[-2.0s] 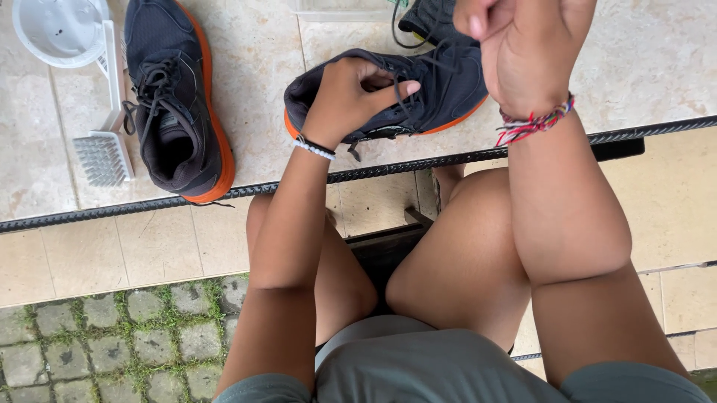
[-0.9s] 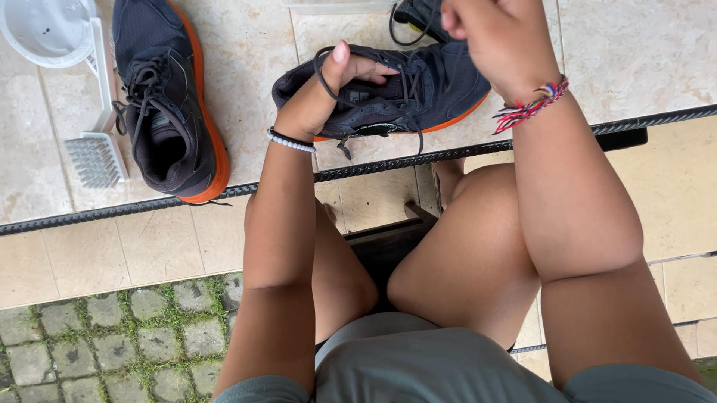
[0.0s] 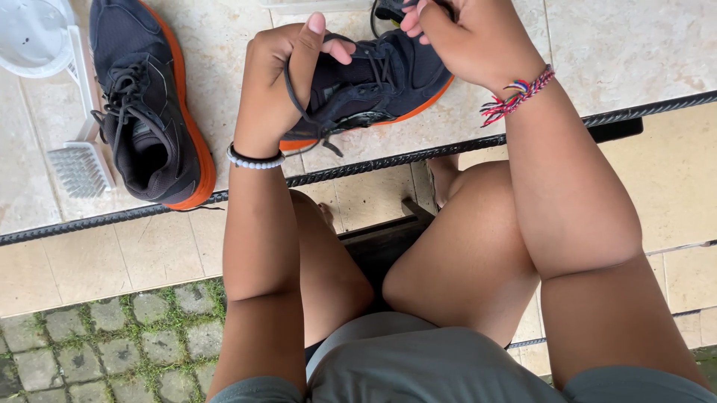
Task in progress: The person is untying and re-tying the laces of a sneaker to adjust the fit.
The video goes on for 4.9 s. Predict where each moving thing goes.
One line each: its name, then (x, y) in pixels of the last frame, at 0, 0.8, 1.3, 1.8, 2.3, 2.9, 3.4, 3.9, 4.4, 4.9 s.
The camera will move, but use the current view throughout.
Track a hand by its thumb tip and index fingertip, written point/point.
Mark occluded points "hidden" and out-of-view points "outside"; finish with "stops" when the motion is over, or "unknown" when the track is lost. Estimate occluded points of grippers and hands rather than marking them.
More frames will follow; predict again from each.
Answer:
dark shoelace: (375, 62) (376, 51) (381, 52) (409, 73) (399, 110) (396, 94) (398, 87) (390, 103) (395, 112) (387, 129)
left hand: (318, 18)/(350, 63) (329, 28)/(339, 19) (360, 30)/outside (411, 90)/(411, 125) (399, 128)/(350, 134) (386, 32)/(404, 41) (368, 58)/(353, 75) (359, 96)/(342, 73) (354, 74)/(367, 77) (368, 81)/(372, 75)
right hand: (433, 7)/(406, 24) (405, 0)/(409, 28) (405, 47)/(394, 47) (405, 4)/(400, 8) outside (398, 16)/(398, 30) (382, 0)/outside (381, 73)/(376, 68) (384, 78)/(380, 79) (376, 117)/(369, 116)

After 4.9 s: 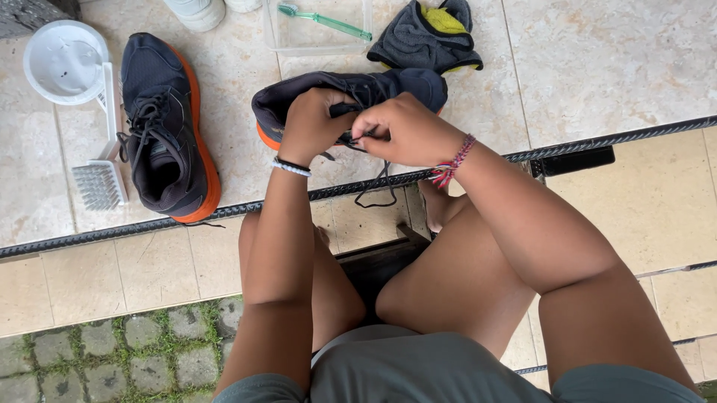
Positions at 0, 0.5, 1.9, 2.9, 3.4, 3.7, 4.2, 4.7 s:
dark shoelace: (372, 151) (382, 151) (377, 139) (359, 123) (366, 145) (359, 147) (357, 133) (358, 145)
left hand: (356, 111)/(361, 107) (356, 105)/(361, 112) (356, 117)/(364, 113) (356, 118)/(362, 111) (355, 128)/(359, 117) (346, 125)/(335, 129) (354, 116)/(351, 107) (356, 118)/(362, 101)
right hand: (362, 141)/(357, 140) (377, 110)/(378, 122) (362, 116)/(360, 110) (356, 116)/(365, 124) (352, 118)/(357, 123) (323, 132)/(317, 125) (347, 126)/(367, 137) (379, 115)/(421, 139)

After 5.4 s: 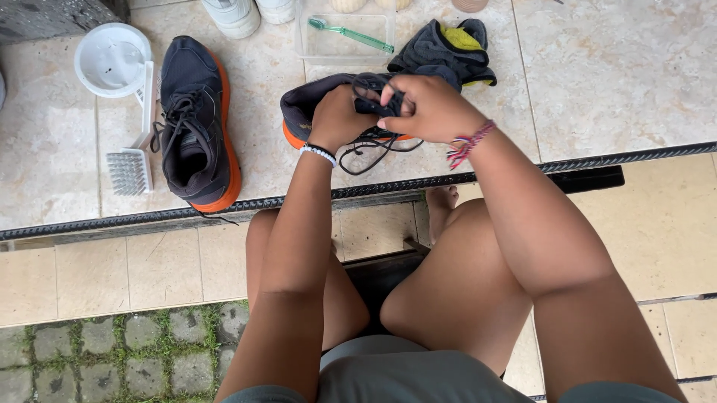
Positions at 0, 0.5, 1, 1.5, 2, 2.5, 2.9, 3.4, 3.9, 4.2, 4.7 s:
dark shoelace: (375, 121) (394, 99) (389, 99) (397, 117) (397, 102) (387, 123) (389, 125) (398, 94) (386, 106) (389, 97) (394, 73)
left hand: (378, 120)/(384, 106) (375, 122)/(380, 112) (375, 122)/(379, 110) (379, 131)/(381, 113) (381, 133)/(379, 114) (376, 126)/(377, 104) (383, 129)/(366, 121) (378, 81)/(351, 47) (367, 84)/(381, 92) (396, 102)/(401, 76) (356, 53)/(367, 67)
right hand: (383, 125)/(385, 109) (393, 54)/(387, 61) (453, 41)/(458, 40) (413, 131)/(417, 134) (433, 61)/(435, 37) (367, 126)/(376, 138) (370, 113)/(379, 126) (424, 46)/(407, 45) (395, 90)/(389, 75) (403, 96)/(401, 72) (423, 69)/(429, 88)

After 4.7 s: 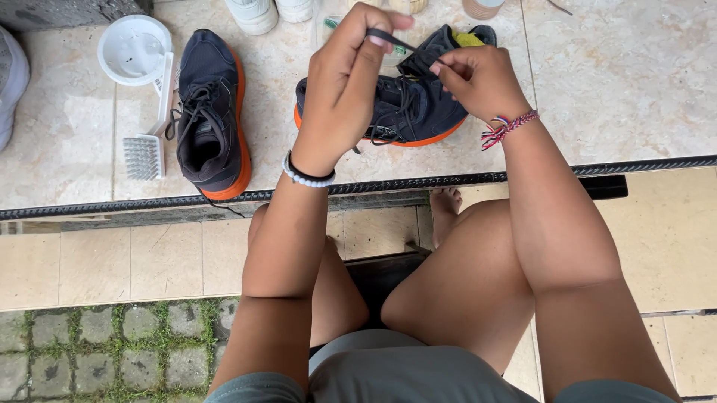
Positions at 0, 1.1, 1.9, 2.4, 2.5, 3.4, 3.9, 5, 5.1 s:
dark shoelace: (409, 65) (403, 112) (404, 106) (400, 116) (399, 118) (399, 117) (391, 117) stops
left hand: (378, 36)/(386, 51) (368, 94)/(345, 113) (395, 81)/(383, 87) (379, 75)/(358, 92) (379, 76)/(356, 92) (381, 78)/(359, 93) (381, 82)/(371, 97) (382, 87)/(376, 95) (382, 86)/(370, 100)
right hand: (435, 66)/(441, 85) (414, 79)/(414, 78) (407, 94)/(405, 87) (400, 100)/(401, 107) (400, 99)/(400, 107) (395, 105)/(403, 95) (400, 105)/(390, 109) (390, 111)/(415, 113) (391, 102)/(418, 112)

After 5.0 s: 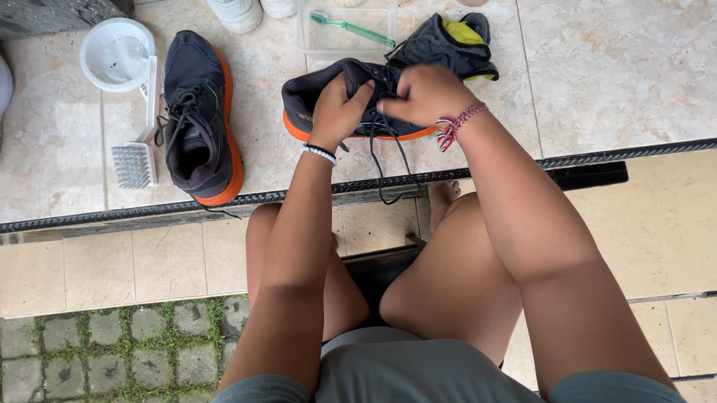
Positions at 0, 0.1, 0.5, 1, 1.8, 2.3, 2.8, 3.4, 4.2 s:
dark shoelace: (383, 121) (383, 117) (389, 104) (397, 84) (389, 95) (388, 88) (397, 72) (393, 92) (393, 91)
left hand: (370, 82)/(365, 91) (370, 81)/(359, 96) (370, 80)/(366, 91) (369, 79)/(366, 90) (368, 77)/(367, 88) (364, 57)/(369, 81) (364, 68)/(355, 92) (366, 67)/(348, 92) (368, 71)/(354, 97)
right hand: (379, 107)/(405, 108) (380, 99)/(408, 107) (394, 68)/(392, 80) (431, 30)/(409, 31) (378, 100)/(400, 99) (392, 76)/(405, 88) (460, 17)/(440, 27) (439, 83)/(445, 100) (401, 76)/(384, 64)

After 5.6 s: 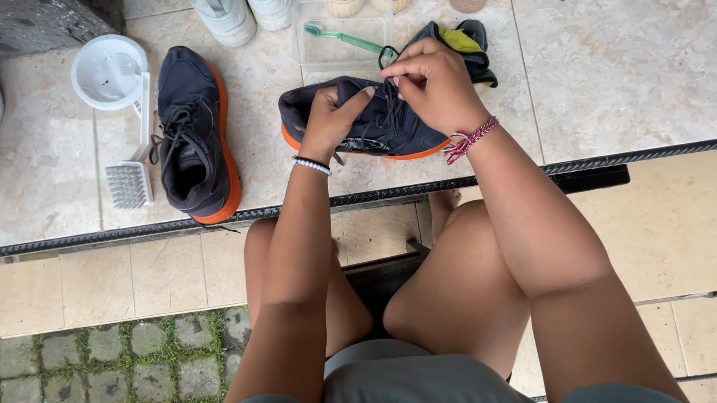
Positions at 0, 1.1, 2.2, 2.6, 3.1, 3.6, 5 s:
navy sneaker with orange sole: (370, 118) (393, 90) (392, 102) (390, 96) (384, 97) (381, 111) (379, 129)
dark shoelace: (391, 90) (394, 83) (395, 97) (392, 91) (386, 93) (381, 103) (376, 107)
left hand: (372, 90)/(338, 112) (382, 98)/(356, 133) (383, 105)/(349, 141) (377, 101)/(350, 136) (371, 98)/(342, 136) (372, 105)/(340, 136) (372, 102)/(357, 125)
right hand: (401, 75)/(380, 76) (401, 86)/(401, 90) (407, 87)/(413, 100) (407, 90)/(424, 99) (400, 90)/(421, 96) (384, 97)/(403, 96) (383, 101)/(379, 106)

